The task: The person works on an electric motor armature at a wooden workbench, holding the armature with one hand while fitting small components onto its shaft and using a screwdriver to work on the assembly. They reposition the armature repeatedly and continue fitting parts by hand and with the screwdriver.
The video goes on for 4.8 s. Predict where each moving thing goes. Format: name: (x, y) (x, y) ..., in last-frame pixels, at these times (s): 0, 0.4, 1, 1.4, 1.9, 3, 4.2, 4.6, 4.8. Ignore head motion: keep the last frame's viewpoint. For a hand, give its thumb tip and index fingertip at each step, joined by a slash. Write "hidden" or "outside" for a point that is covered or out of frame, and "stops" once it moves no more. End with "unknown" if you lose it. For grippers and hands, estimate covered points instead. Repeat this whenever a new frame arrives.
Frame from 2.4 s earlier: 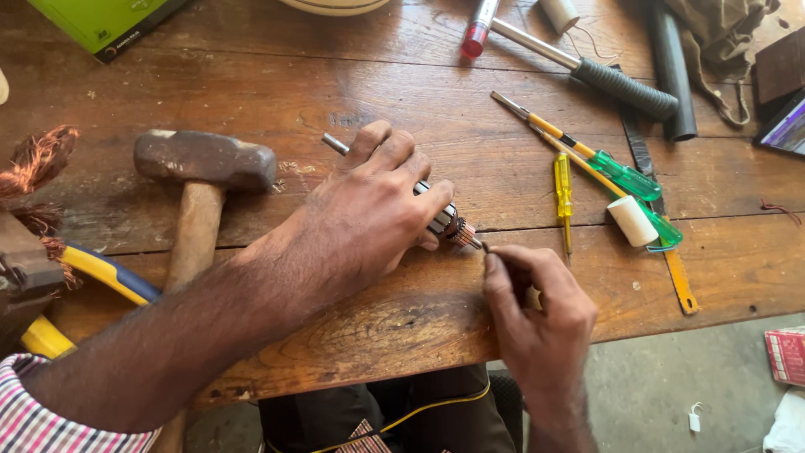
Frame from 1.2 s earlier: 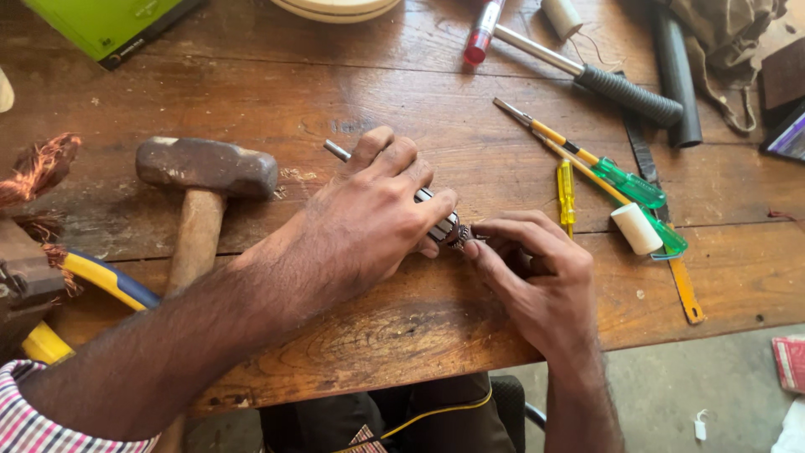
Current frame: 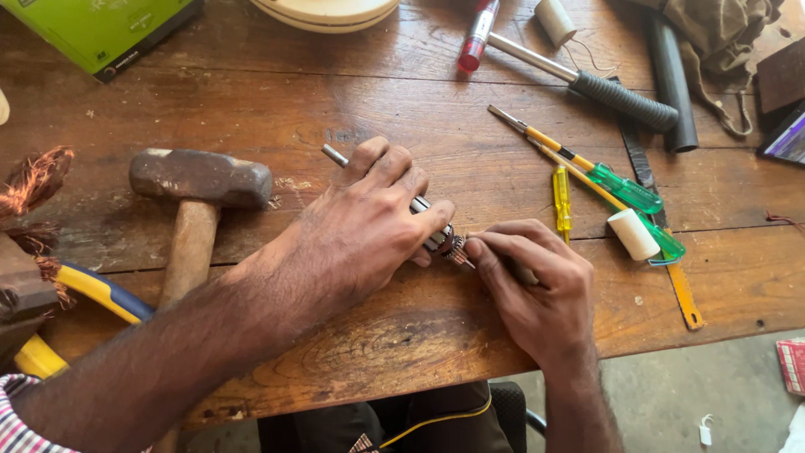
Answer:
small dark folded strip: hidden hidden hidden hidden (468, 245) (465, 242) (482, 253) stops
right hand: (472, 246)/(477, 231) (467, 262)/(470, 239) (471, 255)/(473, 240) (469, 261)/(478, 238) (471, 262)/(472, 238) (467, 259)/(469, 242) (478, 272)/(487, 244) (478, 269)/(484, 248) (479, 276)/(485, 250)

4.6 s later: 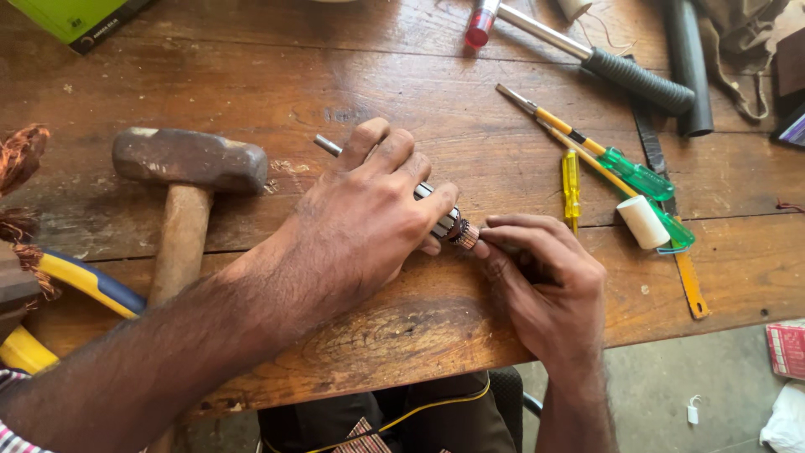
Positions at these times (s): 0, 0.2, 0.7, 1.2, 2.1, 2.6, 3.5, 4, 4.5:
metal motor armature: (407, 198) (406, 200) (408, 191) (412, 186) (407, 215) (411, 203) (397, 190) (391, 190) (381, 189)
small yellow tester screwdriver: (571, 196) (571, 196) (571, 196) (571, 196) (603, 233) (543, 303) (513, 311) (500, 313) (499, 319)
small dark folded strip: (486, 235) (488, 236) (492, 238) (481, 251) (459, 250) stops
left hand: (433, 250)/(442, 183) (432, 250)/(441, 184) (412, 225)/(436, 192) (429, 251)/(455, 193) (445, 314)/(458, 227) (450, 296)/(458, 221) (430, 278)/(426, 215) (425, 275)/(415, 214) (420, 274)/(411, 211)
right hand: (480, 249)/(487, 228) (481, 257)/(489, 230) (495, 258)/(509, 226) (495, 262)/(487, 245) (592, 258)/(598, 233) (506, 279)/(519, 266) (468, 279)/(471, 262) (458, 282)/(461, 263) (459, 288)/(460, 270)

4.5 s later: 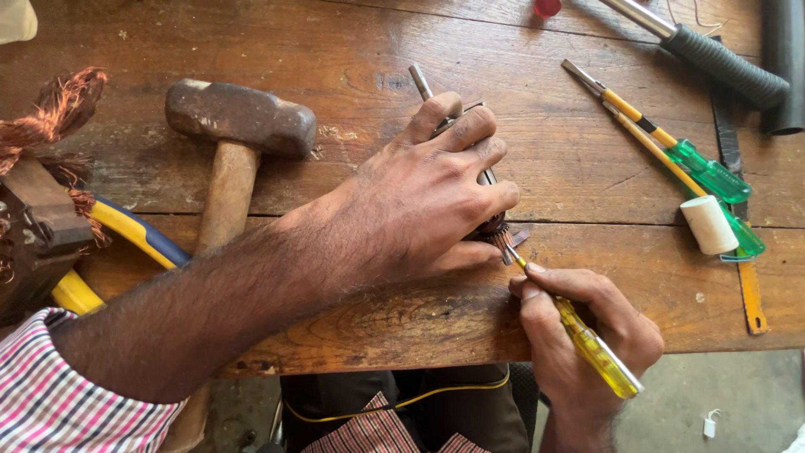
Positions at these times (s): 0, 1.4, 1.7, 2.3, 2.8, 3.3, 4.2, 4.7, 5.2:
metal motor armature: (463, 169) (455, 171) (454, 173) (450, 169) (445, 173) (440, 173) (434, 171) stops
small yellow tester screwdriver: (571, 321) (564, 320) (585, 313) (574, 304) (558, 313) (549, 314) (544, 301) stops
left hand: (497, 265)/(493, 196) (483, 268)/(480, 195) (484, 269)/(485, 203) (469, 262)/(505, 198) (468, 244)/(510, 199) (469, 237)/(507, 201) (461, 267)/(494, 202) (463, 253)/(491, 202) (464, 253)/(491, 205)
right hand: (537, 284)/(542, 265) (533, 286)/(534, 265) (549, 282)/(550, 264) (539, 271)/(540, 254) (518, 278)/(522, 258) (509, 273)/(517, 258) (506, 268)/(512, 247) (504, 268)/(509, 246) (502, 271)/(506, 251)

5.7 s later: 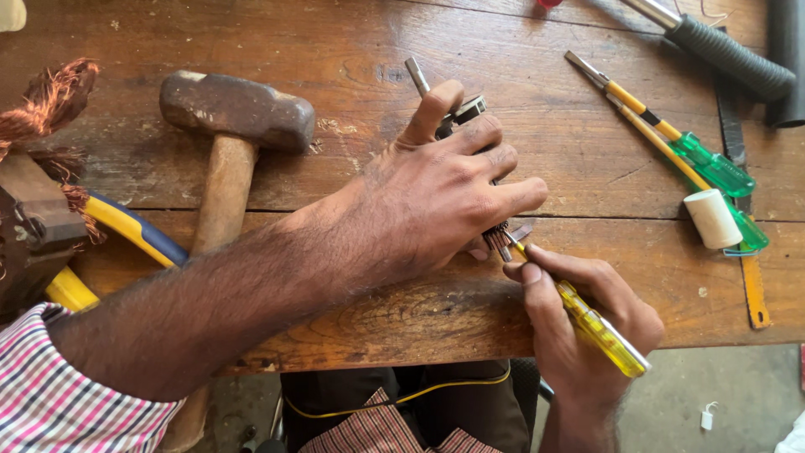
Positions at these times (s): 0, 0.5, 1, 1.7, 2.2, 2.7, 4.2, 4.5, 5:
metal motor armature: (462, 164) (463, 166) (460, 168) (475, 173) (463, 162) (462, 162) (432, 143) (427, 145) (429, 154)
small yellow tester screwdriver: (574, 303) (583, 317) (614, 323) (642, 336) (610, 333) (600, 328) (551, 272) (551, 288) (560, 297)
left hand: (500, 240)/(527, 196) (493, 261)/(536, 195) (485, 235)/(531, 199) (501, 271)/(523, 203) (509, 250)/(516, 191) (509, 250)/(516, 194) (456, 239)/(492, 179) (450, 239)/(487, 178) (460, 251)/(494, 191)
right hand: (538, 265)/(541, 247) (546, 277)/(547, 262) (568, 282)/(564, 271) (603, 295)/(612, 273) (574, 295)/(590, 271) (566, 291)/(582, 275) (517, 241)/(527, 236) (520, 255)/(527, 254) (528, 263)/(546, 259)

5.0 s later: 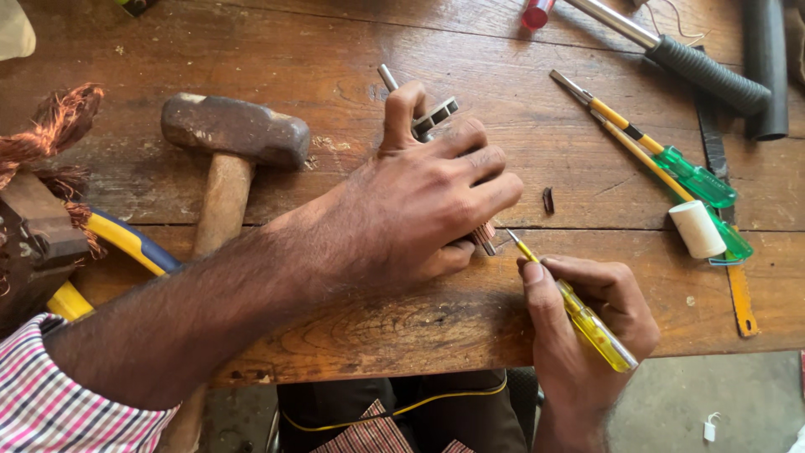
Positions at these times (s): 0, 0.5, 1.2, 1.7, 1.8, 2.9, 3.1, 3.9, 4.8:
metal motor armature: (440, 164) (431, 170) (426, 168) (429, 169) (428, 170) (429, 171) (428, 170) (418, 168) (414, 171)
small yellow tester screwdriver: (570, 301) (557, 305) (545, 295) (541, 292) (542, 293) (567, 311) (570, 312) (573, 290) (523, 254)
left hand: (471, 257)/(504, 198) (451, 256)/(490, 196) (444, 258)/(485, 196) (448, 260)/(490, 196) (451, 263)/(493, 193) (444, 272)/(479, 215) (453, 255)/(475, 215) (461, 277)/(478, 191) (455, 272)/(462, 188)
right hand: (537, 268)/(555, 264) (524, 278)/(529, 259) (509, 273)/(510, 254) (507, 271)/(508, 251) (510, 270)/(508, 253) (546, 282)/(535, 275) (552, 279)/(538, 272) (568, 300)/(593, 263) outside

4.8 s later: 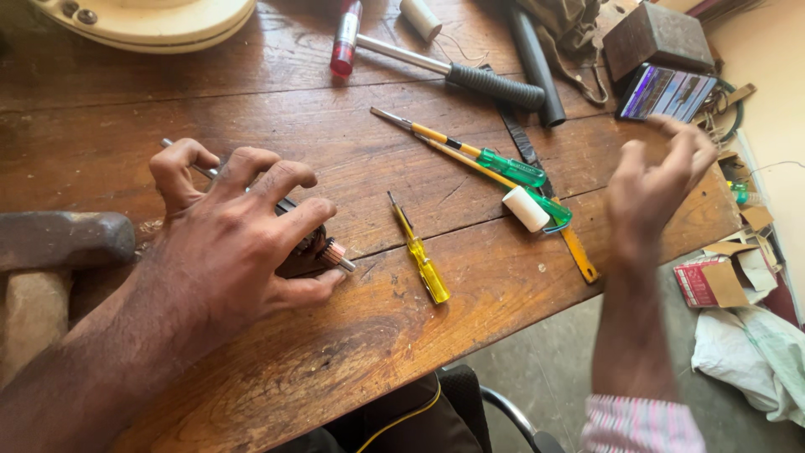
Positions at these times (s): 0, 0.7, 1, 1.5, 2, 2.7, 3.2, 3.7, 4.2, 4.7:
metal motor armature: (264, 208) (268, 209) (266, 212) (262, 219) (251, 227) stops
left hand: (333, 289)/(316, 211) (329, 281)/(315, 201) (326, 285)/(312, 205) (329, 287)/(313, 210) (299, 238)/(278, 196) (267, 203)/(261, 179) stops
right hand: (643, 147)/(654, 120) (631, 130)/(649, 107) (636, 131)/(657, 111) (628, 135)/(651, 117) (622, 138)/(653, 120) (620, 136)/(636, 123) (622, 146)/(628, 126) (623, 149)/(622, 127) (624, 148)/(621, 126) (612, 146)/(636, 120)

